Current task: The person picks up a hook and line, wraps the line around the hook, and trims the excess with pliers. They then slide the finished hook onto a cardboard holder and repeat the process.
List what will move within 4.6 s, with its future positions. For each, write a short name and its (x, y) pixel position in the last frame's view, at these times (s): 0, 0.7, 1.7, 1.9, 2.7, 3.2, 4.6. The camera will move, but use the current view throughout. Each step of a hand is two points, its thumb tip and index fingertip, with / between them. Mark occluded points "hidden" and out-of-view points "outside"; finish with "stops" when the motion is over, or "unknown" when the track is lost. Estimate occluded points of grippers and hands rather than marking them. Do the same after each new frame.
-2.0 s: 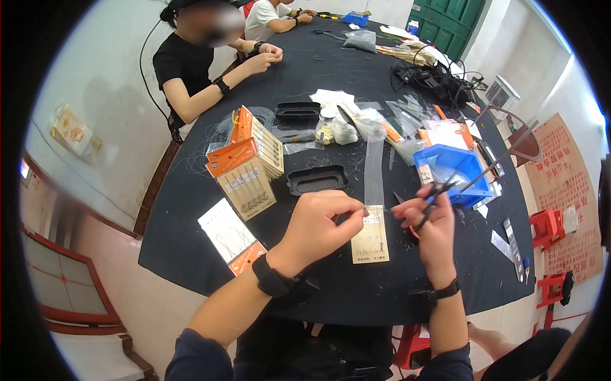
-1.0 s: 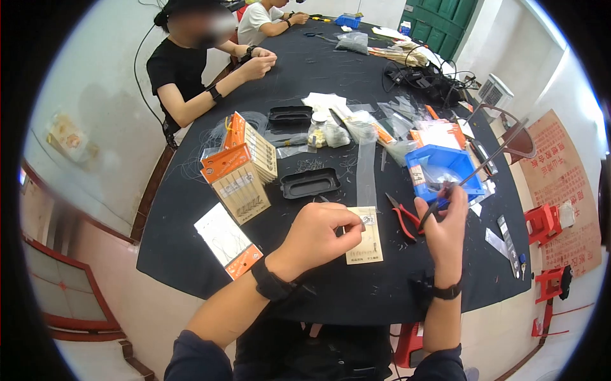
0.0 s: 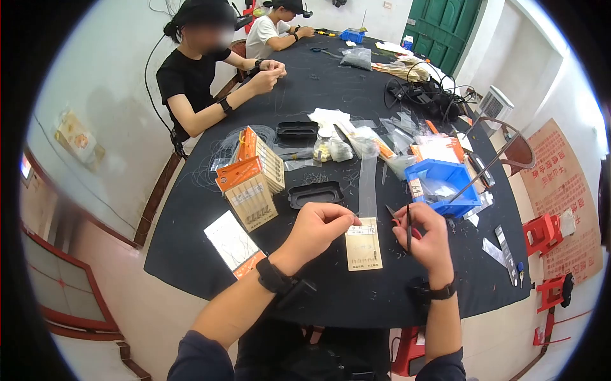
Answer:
black scissors: (409, 224) (387, 245) (382, 245) (382, 244) (381, 245) (381, 246) (393, 242)
left hand: (351, 218)/(357, 224) (355, 227)/(359, 227) (357, 235)/(363, 233) (357, 234)/(363, 233) (358, 235)/(362, 233) (357, 235)/(362, 234) (356, 229)/(362, 227)
right hand: (396, 230)/(409, 226) (381, 255)/(397, 246) (380, 259)/(395, 249) (379, 260)/(394, 249) (377, 261)/(393, 250) (375, 261)/(394, 252) (383, 251)/(400, 247)

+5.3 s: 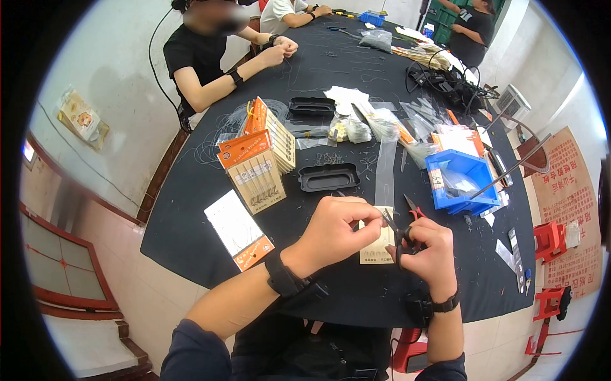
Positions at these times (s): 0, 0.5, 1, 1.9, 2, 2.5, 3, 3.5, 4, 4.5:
black scissors: (398, 235) (397, 236) (397, 237) (415, 233) (418, 229) (426, 222) (428, 218) (408, 241) (401, 238) (400, 239)
right hand: (392, 249)/(410, 247) (391, 250)/(408, 248) (390, 250)/(410, 249) (400, 239)/(422, 242) (405, 234)/(421, 235) (413, 223)/(419, 215) (408, 227)/(417, 229) (395, 250)/(417, 243) (394, 254)/(410, 248) (393, 256)/(411, 250)

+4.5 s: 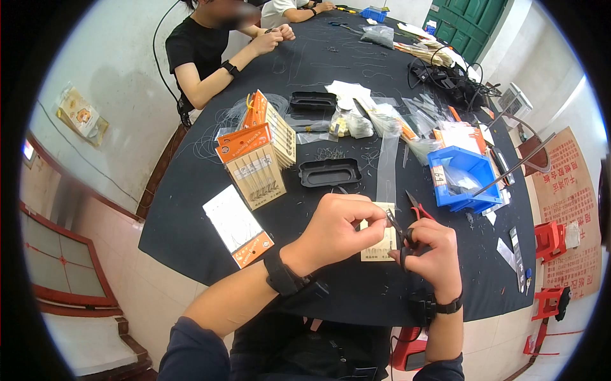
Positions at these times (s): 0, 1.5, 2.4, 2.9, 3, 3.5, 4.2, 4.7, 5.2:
black scissors: (402, 236) (401, 235) (399, 234) (399, 235) (399, 235) (431, 221) (466, 250) (456, 255) (490, 272)
fishing hook with line: (389, 217) (387, 215) (386, 214) (386, 212) (386, 212) (382, 205) (383, 208) (384, 209) (391, 218)
left hand: (381, 225)/(383, 221) (379, 221)/(383, 220) (376, 219)/(383, 219) (376, 218)/(381, 219) (377, 218)/(381, 219) (375, 210)/(382, 215) (377, 209)/(384, 214) (378, 212)/(385, 218) (377, 218)/(384, 228)
right hand: (395, 253)/(413, 248) (396, 252)/(417, 246) (394, 252)/(413, 248) (393, 253)/(411, 249) (393, 254)/(412, 249) (420, 227)/(431, 231) (462, 262)/(470, 263) (460, 266)/(464, 266) (407, 220)/(410, 200)

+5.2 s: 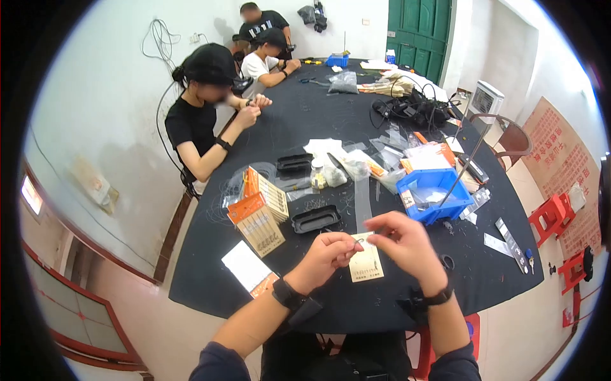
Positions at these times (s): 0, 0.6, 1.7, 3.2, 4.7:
fishing hook with line: (361, 241) (377, 222) (386, 222) (365, 241) (362, 237)
left hand: (350, 244)/(357, 250) (337, 227)/(347, 221) (355, 250)/(362, 246) (359, 245)/(361, 246) (359, 241)/(360, 243)
right hand: (370, 239)/(370, 225) (386, 220)/(388, 219) (393, 218)/(395, 218) (370, 244)/(371, 237) (391, 257)/(408, 266)

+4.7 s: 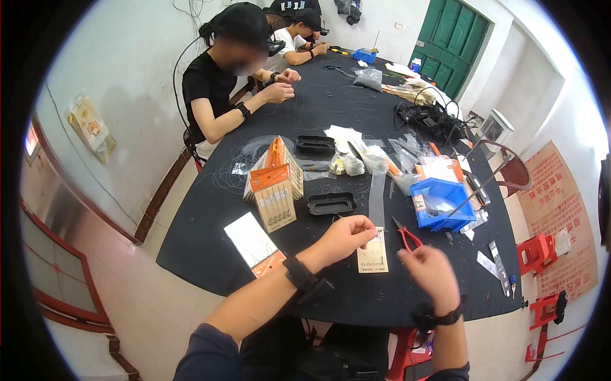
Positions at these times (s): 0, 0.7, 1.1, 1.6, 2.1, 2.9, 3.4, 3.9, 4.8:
fishing hook with line: (379, 231) (379, 235) (381, 234) (380, 235) (386, 232) (377, 228) (377, 228) (376, 229) (385, 218)
beige cardboard hook holder card: (372, 251) (370, 255) (371, 254) (373, 252) (407, 243) (369, 238) (369, 238) (373, 237) (383, 227)
left hand: (376, 233)/(375, 235) (377, 240)/(376, 243) (378, 237)/(378, 240) (378, 236)/(376, 241) (380, 234)/(380, 237) (372, 228)/(374, 231) (372, 228)/(372, 232) (370, 231)/(368, 234) (355, 226)/(361, 224)
right hand: (403, 254)/(415, 266) (364, 271)/(392, 265) (369, 273)/(390, 266) (374, 272)/(391, 263) (426, 231)/(426, 227) (387, 221)/(384, 214) (388, 220)/(382, 213) (391, 219)/(387, 213) (408, 213)/(404, 206)

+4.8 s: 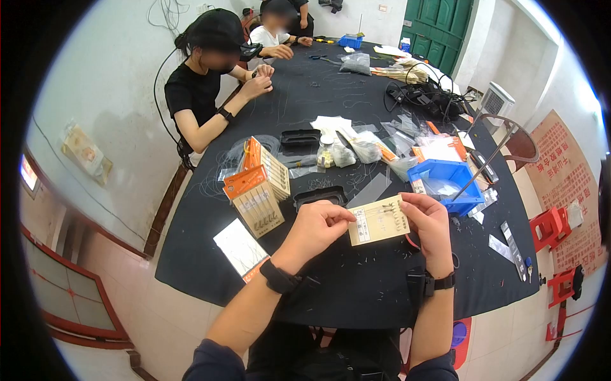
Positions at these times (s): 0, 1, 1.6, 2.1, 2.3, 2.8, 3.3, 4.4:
beige cardboard hook holder card: (378, 220) (381, 219) (384, 220) (384, 220) (385, 220) (385, 220) (383, 218) (373, 186)
left hand: (345, 223)/(351, 220) (355, 220)/(348, 228) (353, 229)/(352, 225) (350, 222)/(350, 221) (352, 221)/(352, 221) (357, 218)/(357, 219) (354, 213)/(358, 213) (346, 205)/(354, 195)
right hand: (403, 203)/(399, 195) (407, 202)/(404, 193) (411, 202)/(407, 193) (411, 202)/(408, 194) (413, 201)/(409, 193) (410, 201)/(403, 195) (407, 200)/(400, 195) (391, 199)/(385, 185)

